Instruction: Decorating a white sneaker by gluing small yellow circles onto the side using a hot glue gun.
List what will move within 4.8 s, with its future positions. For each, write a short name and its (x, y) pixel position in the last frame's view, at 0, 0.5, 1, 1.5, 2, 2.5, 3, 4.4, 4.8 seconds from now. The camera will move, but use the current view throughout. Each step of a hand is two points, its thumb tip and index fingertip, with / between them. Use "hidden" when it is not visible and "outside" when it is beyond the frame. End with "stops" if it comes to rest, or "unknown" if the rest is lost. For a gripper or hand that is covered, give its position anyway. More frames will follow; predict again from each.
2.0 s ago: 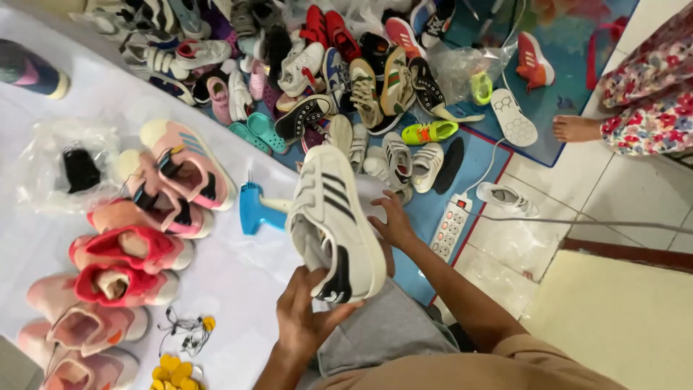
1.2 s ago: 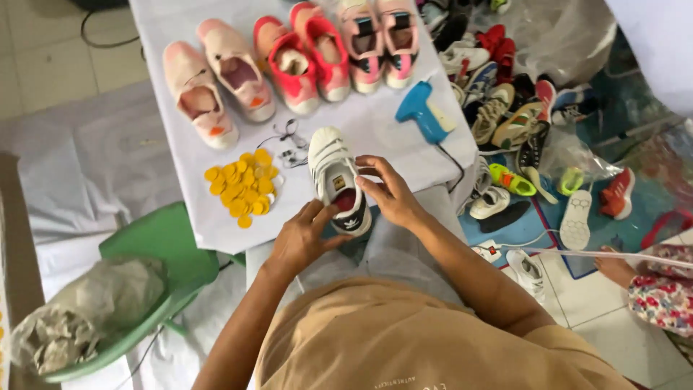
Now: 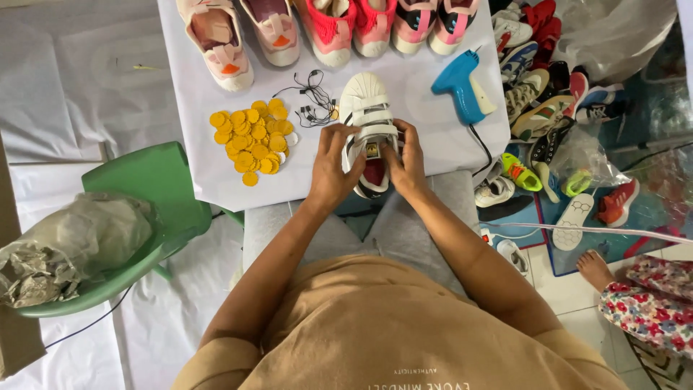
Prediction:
left hand: (363, 155)/(359, 129) (366, 148)/(353, 116) (368, 153)/(348, 114) (368, 156)/(352, 115) (366, 153)/(358, 115) (371, 155)/(362, 117) stops
right hand: (382, 143)/(391, 122) (360, 142)/(367, 110) (352, 136)/(357, 110) (350, 129)/(360, 115) (351, 143)/(365, 117) (392, 117)/(389, 113) (402, 114)/(400, 111) (372, 135)/(373, 121) (363, 142)/(367, 122)

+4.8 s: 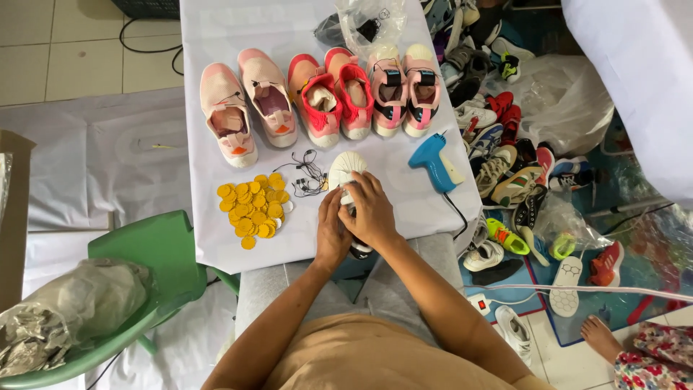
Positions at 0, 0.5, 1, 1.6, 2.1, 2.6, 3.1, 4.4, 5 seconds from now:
right hand: (344, 207)/(346, 190) (348, 206)/(353, 199) (348, 205)/(346, 189) (348, 206)/(352, 199) (348, 207)/(350, 198) (365, 189)/(359, 189) (411, 175)/(406, 182) (348, 198)/(353, 192) (349, 197)/(351, 186)

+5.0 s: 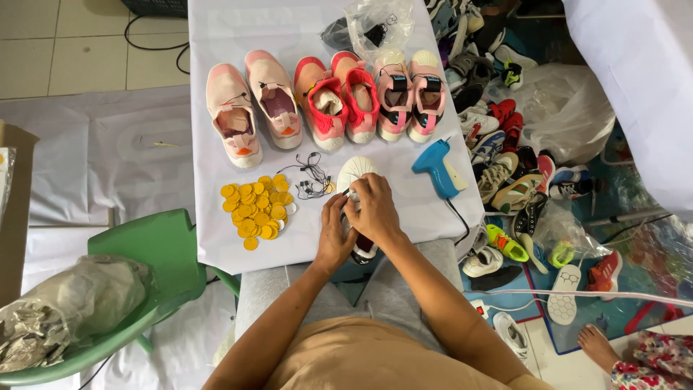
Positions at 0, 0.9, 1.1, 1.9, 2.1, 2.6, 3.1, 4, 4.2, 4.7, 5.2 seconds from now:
right hand: (351, 202)/(353, 191) (354, 198)/(355, 195) (360, 190)/(357, 191) (350, 202)/(354, 200) (346, 202)/(356, 199) (345, 203)/(356, 195) (348, 207)/(358, 198) (351, 199)/(354, 195) (360, 185)/(369, 194) (357, 193)/(358, 187) (380, 184)/(376, 184)

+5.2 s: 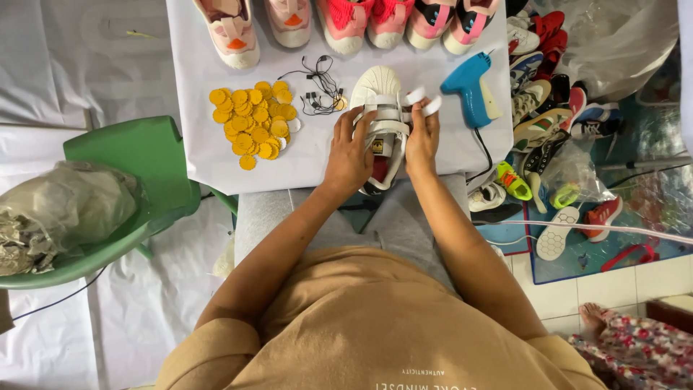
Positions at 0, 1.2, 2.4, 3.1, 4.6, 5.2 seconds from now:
white sneaker with black stripes and velcro straps: (380, 127) (379, 129) (373, 125) (365, 134) (380, 126) (381, 132)
left hand: (365, 149)/(376, 111) (377, 134)/(379, 126) (362, 137)/(372, 127) (351, 155)/(363, 134) (364, 135)/(380, 120) (368, 139)/(384, 125)
right hand: (416, 106)/(411, 106) (381, 137)/(402, 107) (332, 248)/(332, 244) (356, 239)/(356, 236) (416, 209)/(417, 196) (445, 214)/(450, 205)

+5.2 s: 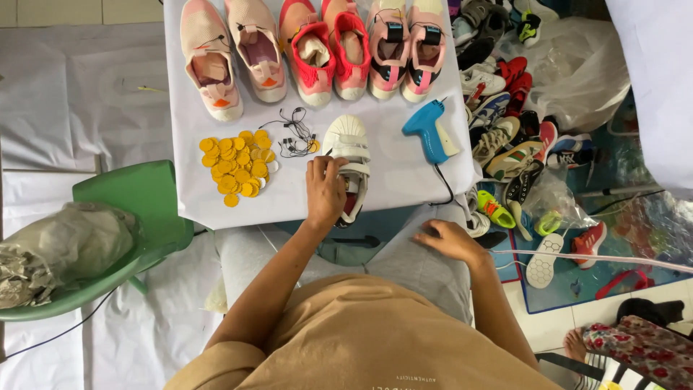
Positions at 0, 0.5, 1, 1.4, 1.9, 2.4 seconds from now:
left hand: (336, 175)/(348, 163) (336, 177)/(342, 164) (334, 175)/(338, 164) stops
right hand: (416, 237)/(422, 229) (357, 197)/(369, 167) (354, 195)/(359, 158) (357, 198)/(360, 160) (361, 198)/(358, 161) (361, 199)/(354, 159)

